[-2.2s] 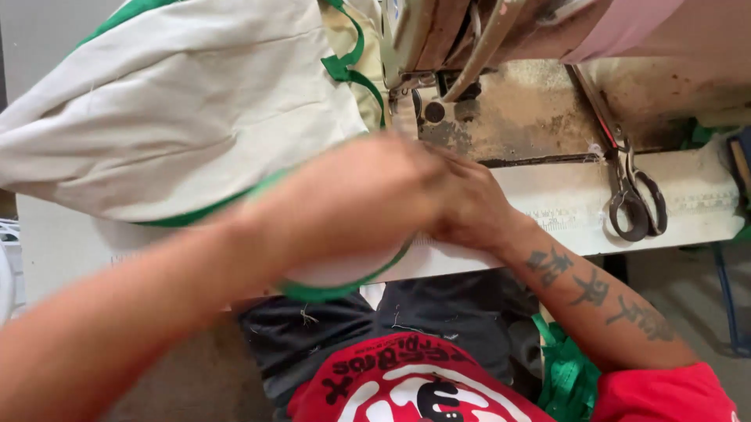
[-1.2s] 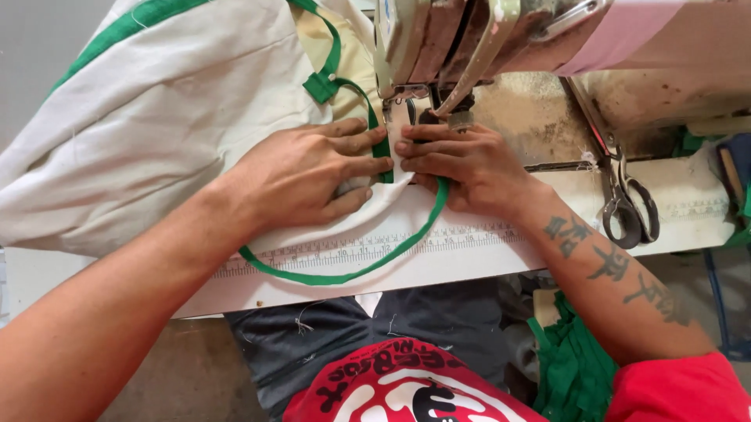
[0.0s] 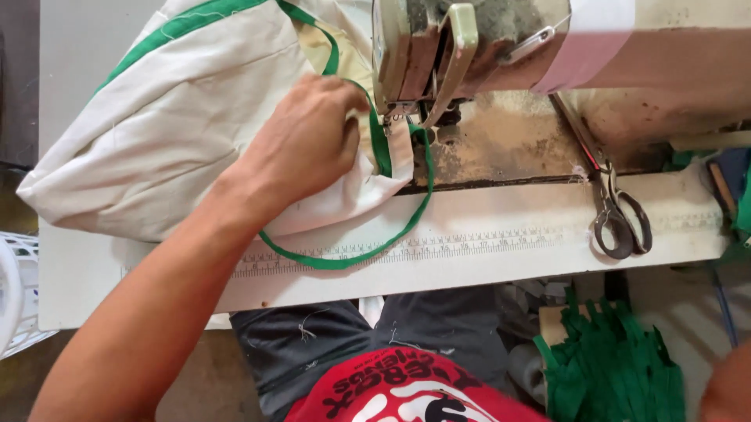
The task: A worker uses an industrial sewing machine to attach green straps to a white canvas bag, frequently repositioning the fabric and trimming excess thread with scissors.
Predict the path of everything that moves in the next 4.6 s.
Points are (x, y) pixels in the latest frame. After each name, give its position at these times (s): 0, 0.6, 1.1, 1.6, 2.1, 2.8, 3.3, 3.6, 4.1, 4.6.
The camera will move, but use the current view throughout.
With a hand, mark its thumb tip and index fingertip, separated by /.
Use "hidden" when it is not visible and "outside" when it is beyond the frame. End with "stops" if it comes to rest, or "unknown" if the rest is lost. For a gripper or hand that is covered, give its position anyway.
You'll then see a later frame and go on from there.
white canvas bag with green straps: (217, 129) (199, 142) (156, 223) (174, 240) (161, 226) (151, 228) (118, 247) (124, 239) (159, 233) (164, 240)
large metal scissors with black handles: (603, 178) (603, 178) (603, 178) (539, 150) (487, 284) (456, 293) (455, 287) (460, 296) (551, 224) (545, 315)
left hand: (356, 120)/(370, 111) (384, 186)/(368, 106) (341, 257)/(319, 176) (366, 203)/(366, 198) (354, 181)/(352, 186) (312, 230)/(340, 167) (238, 256)/(257, 266) (276, 248)/(241, 224) (257, 244)/(230, 205) (270, 246)/(238, 205)

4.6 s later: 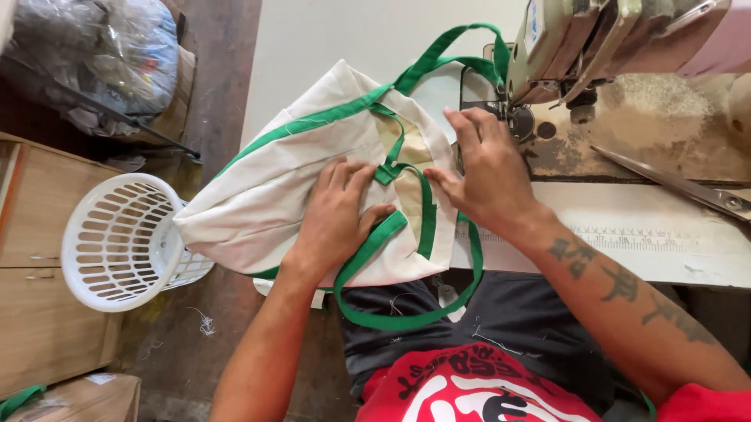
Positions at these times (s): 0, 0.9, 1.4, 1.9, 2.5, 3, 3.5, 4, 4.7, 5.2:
white canvas bag with green straps: (323, 188) (252, 243) (332, 314) (217, 253) (149, 208) (260, 202) (290, 253) (290, 257) (226, 158) (335, 201)
left hand: (395, 208)/(375, 171) outside outside (59, 124)/outside outside (32, 84)/outside unknown
right hand: (429, 166)/(445, 117) (379, 126)/(380, 42) (246, 187)/(81, 38) (238, 374)/(240, 298) outside (192, 131)/(203, 81) (187, 46)/outside (179, 48)/outside (362, 250)/(359, 241) (525, 248)/(509, 207)

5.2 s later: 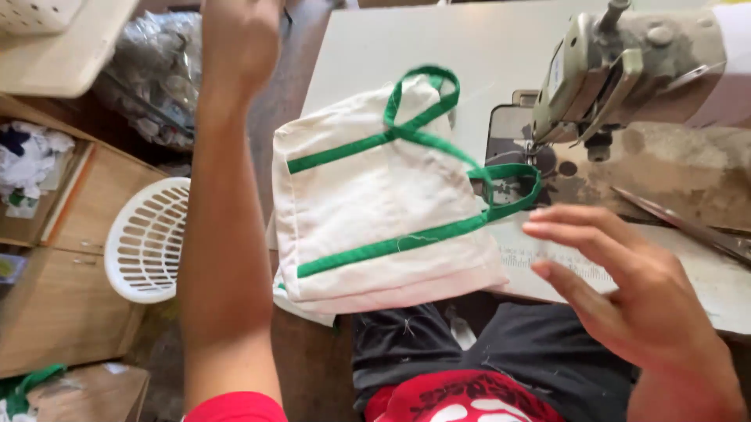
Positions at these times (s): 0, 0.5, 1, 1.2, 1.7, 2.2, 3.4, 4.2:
white canvas bag with green straps: (375, 205) (356, 207) (315, 215) (316, 218) (350, 194) (345, 199) (178, 404) (285, 275)
left hand: outside/(275, 22) (370, 235)/(353, 185) (314, 257)/(305, 206) (352, 182)/(351, 146) (368, 76)/(344, 62) (332, 59)/(320, 54) (231, 371)/(212, 363) (287, 347)/(284, 363)
right hand: (538, 261)/(526, 224) (412, 129)/(437, 98) (403, 104)/(417, 77) (390, 124)/(395, 87) (449, 268)/(464, 240) (422, 226)/(448, 229) (339, 191)/(343, 160) (328, 209)/(340, 174)

